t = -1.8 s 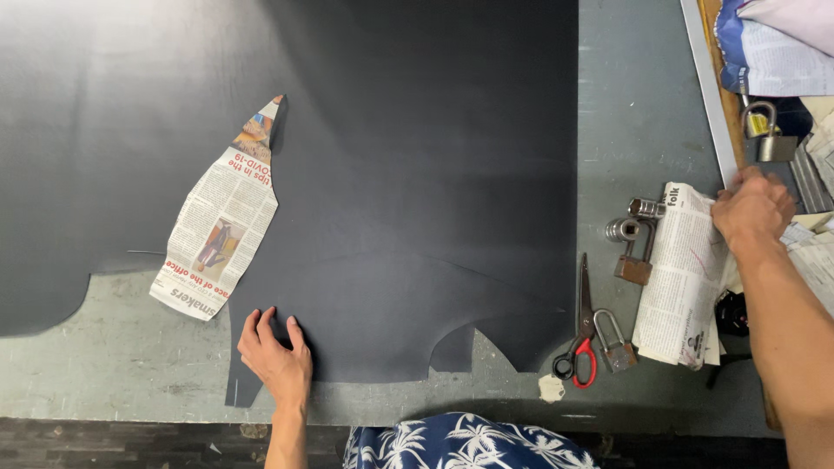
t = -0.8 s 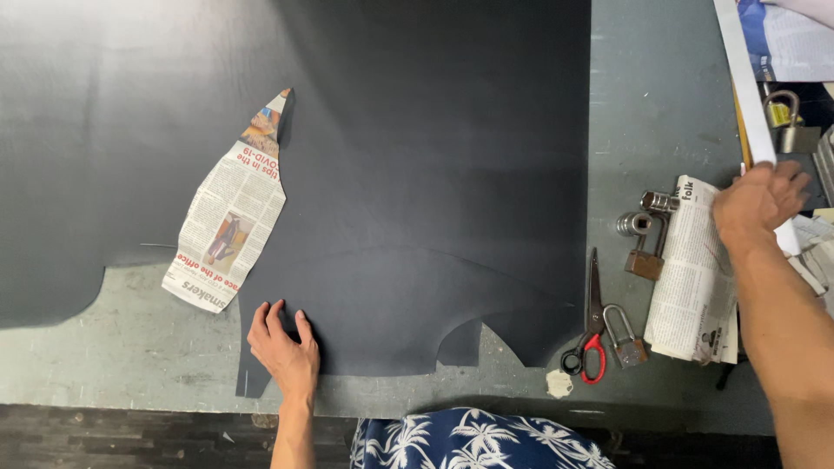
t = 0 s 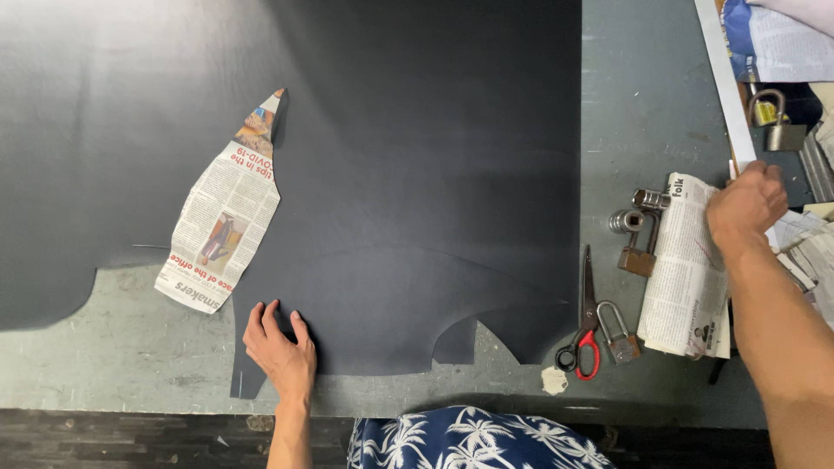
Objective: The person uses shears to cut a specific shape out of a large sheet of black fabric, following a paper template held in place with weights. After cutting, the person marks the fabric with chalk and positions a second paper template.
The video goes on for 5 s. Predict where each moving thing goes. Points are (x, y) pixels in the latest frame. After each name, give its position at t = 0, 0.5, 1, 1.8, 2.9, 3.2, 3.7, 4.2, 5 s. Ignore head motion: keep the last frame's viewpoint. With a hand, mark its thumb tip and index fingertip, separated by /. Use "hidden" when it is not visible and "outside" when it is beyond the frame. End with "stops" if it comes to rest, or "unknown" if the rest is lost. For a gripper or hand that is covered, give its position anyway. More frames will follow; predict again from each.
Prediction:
newspaper pattern template: (227, 216) (227, 216) (185, 233) (147, 269) (141, 298) stops
white marking pencil: (734, 169) (658, 176) (542, 186) (376, 317) (319, 319) (323, 328) (325, 345) (336, 347) (360, 343)
left hand: (296, 314)/(274, 302) (301, 311)/(281, 300) (246, 243)/(202, 225) (140, 289)/(157, 283) (316, 364)/(283, 306) (316, 364)/(283, 305) (315, 389)/(285, 303) stops
right hand: (730, 189)/(746, 178) (684, 152)/(700, 147) (532, 171)/(524, 163) (358, 302)/(351, 302) (307, 315)/(305, 306) (315, 309)/(313, 298) (313, 337)/(312, 326) (320, 340)/(318, 330) (346, 333)/(344, 324)

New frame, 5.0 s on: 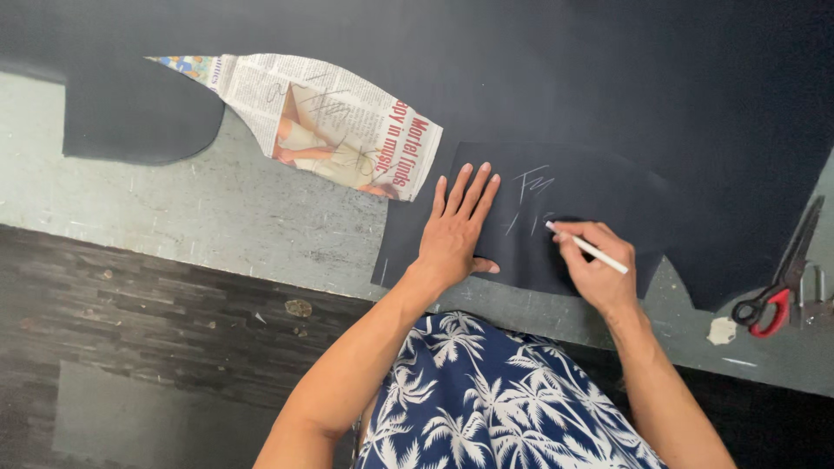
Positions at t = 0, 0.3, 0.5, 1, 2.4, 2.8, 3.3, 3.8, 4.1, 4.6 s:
newspaper pattern template: (326, 121) (326, 121) (326, 121) (326, 121) (326, 121) (326, 121) (326, 121) (326, 121) (357, 91) (527, 158)
white marking pencil: (588, 248) (618, 249) (617, 251) (609, 266) (588, 265) (560, 270) (584, 270) (626, 261) (667, 304) (708, 282)
left hand: (492, 276)/(493, 176) (491, 278)/(493, 176) (490, 278)/(491, 176) (490, 276)/(494, 176) (489, 261)/(513, 169) (489, 260)/(513, 167) (489, 261)/(512, 169) (488, 261)/(514, 173) (449, 164)/(415, 110) (552, 258)/(574, 215)
right hand: (566, 232)/(563, 221) (592, 231)/(588, 223) (591, 231)/(587, 223) (583, 250)/(582, 242) (564, 251)/(563, 238) (544, 257)/(537, 243) (564, 259)/(559, 247) (609, 249)/(611, 241) (645, 283)/(646, 272) (699, 263)/(675, 237)

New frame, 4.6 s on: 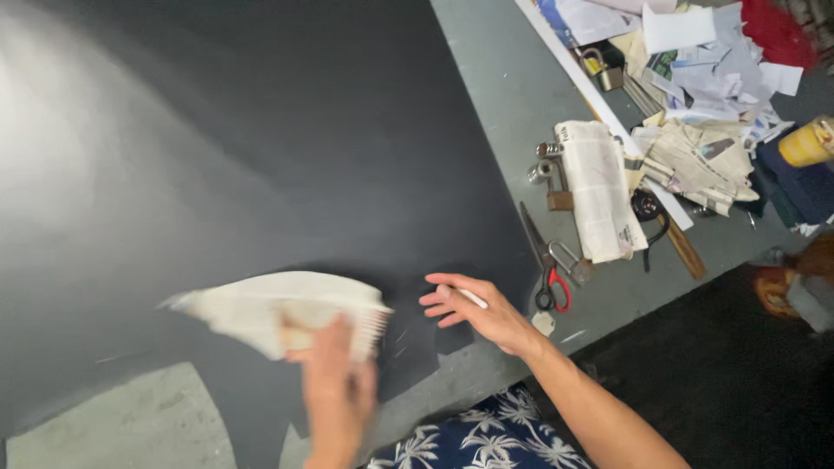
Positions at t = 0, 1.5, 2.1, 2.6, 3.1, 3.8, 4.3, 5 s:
white marking pencil: (467, 294) hidden (531, 249) (512, 289) (535, 290) (491, 293) (451, 333) (387, 330)
cut black leather piece with white backing: (397, 332) (397, 332) (397, 332) (344, 378) (349, 378) outside (338, 314) (299, 317)
red and black handled shears: (547, 270) (547, 270) (547, 270) (508, 280) (556, 288) (525, 277) stops
left hand: (363, 364)/(345, 326) (555, 328)/(531, 307) (536, 335)/(514, 313) (306, 363)/(265, 352) (168, 442)/(123, 445) outside (388, 356)/(358, 317) (204, 398)/(151, 386)

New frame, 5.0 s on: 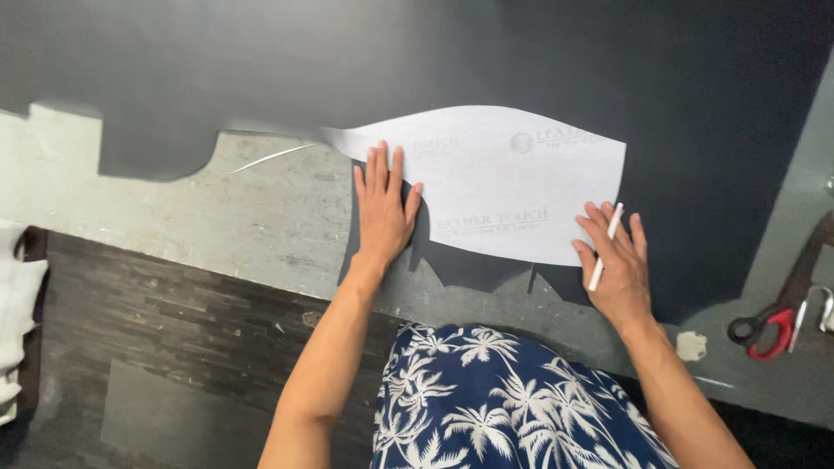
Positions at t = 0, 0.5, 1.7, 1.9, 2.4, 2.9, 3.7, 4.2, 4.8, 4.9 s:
white marking pencil: (606, 246) (603, 258) (614, 251) (618, 249) (695, 236) (664, 257) (569, 223) (581, 247) (605, 237) (604, 237)
cut black leather piece with white backing: (508, 180) (506, 181) (515, 174) (520, 176) (578, 166) (587, 161) (469, 171) (481, 190) (495, 180) (493, 180)
left hand: (419, 188)/(396, 149) (420, 186)/(396, 146) (409, 175)/(391, 142) (413, 180)/(395, 144) (463, 185)/(454, 146) (524, 199)/(503, 151) (468, 187)/(502, 157) (402, 227)/(388, 197) stops
right hand: (576, 246)/(580, 222) (575, 253)/(577, 230) (585, 246)/(588, 226) (590, 242)/(592, 223) (661, 230)/(662, 210) (617, 250)/(644, 228) (542, 228)/(543, 198) (553, 246)/(552, 222) (578, 237)/(579, 219) (578, 235)/(579, 218)

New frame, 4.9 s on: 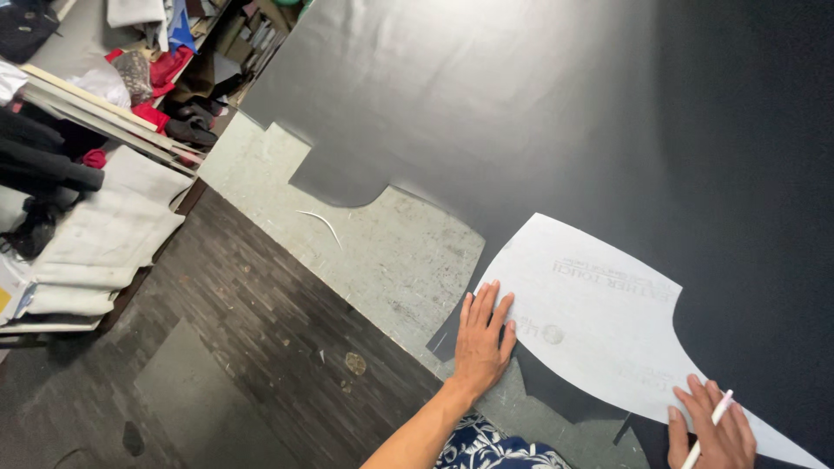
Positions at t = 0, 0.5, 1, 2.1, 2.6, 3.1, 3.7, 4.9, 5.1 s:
white marking pencil: (708, 430) (704, 437) (704, 441) (690, 443) (685, 429) (689, 419) (652, 445) (668, 433) (669, 436)
cut black leather piece with white backing: (597, 319) (599, 322) (597, 324) (594, 325) (588, 315) (581, 297) stops
left hand: (512, 326)/(509, 294) (515, 326)/(513, 295) (516, 329)/(514, 298) (516, 324)/(517, 295) (511, 319)/(510, 290) (480, 305)/(480, 280) (504, 323)/(505, 296) (492, 316)/(494, 293) (493, 304)/(499, 282)
right hand: (677, 415)/(682, 397) (677, 419)/(680, 401) (679, 422)/(681, 405) (666, 422)/(670, 404) (660, 409)/(664, 391) (659, 393)/(664, 379) (628, 424)/(631, 408) (645, 413)/(644, 399) (642, 413)/(646, 398)

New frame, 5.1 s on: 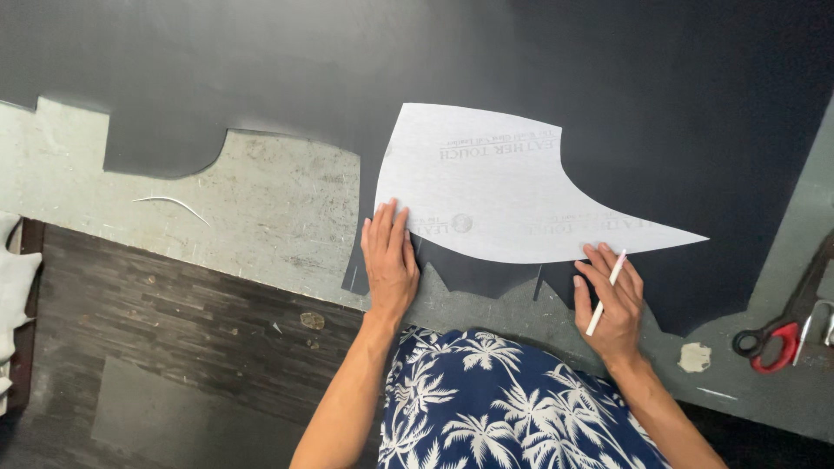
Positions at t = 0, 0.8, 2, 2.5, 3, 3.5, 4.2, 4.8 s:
white marking pencil: (606, 292) (606, 294) (608, 290) (607, 301) (650, 336) (726, 387) outside hidden
cut black leather piece with white backing: (493, 190) (495, 190) (494, 185) (518, 189) (549, 171) outside outside outside
left hand: (407, 235)/(403, 210) (396, 229)/(389, 203) (428, 236)/(388, 194) (432, 228)/(396, 189) (517, 230)/(506, 174) (573, 84)/(571, 45) (497, 256)/(496, 220) (461, 273)/(460, 238)
right hand: (578, 281)/(578, 266) (577, 284)/(577, 268) (582, 280)/(581, 265) (587, 286)/(586, 272) (628, 313)/(633, 297) (702, 357)/(724, 340) outside outside

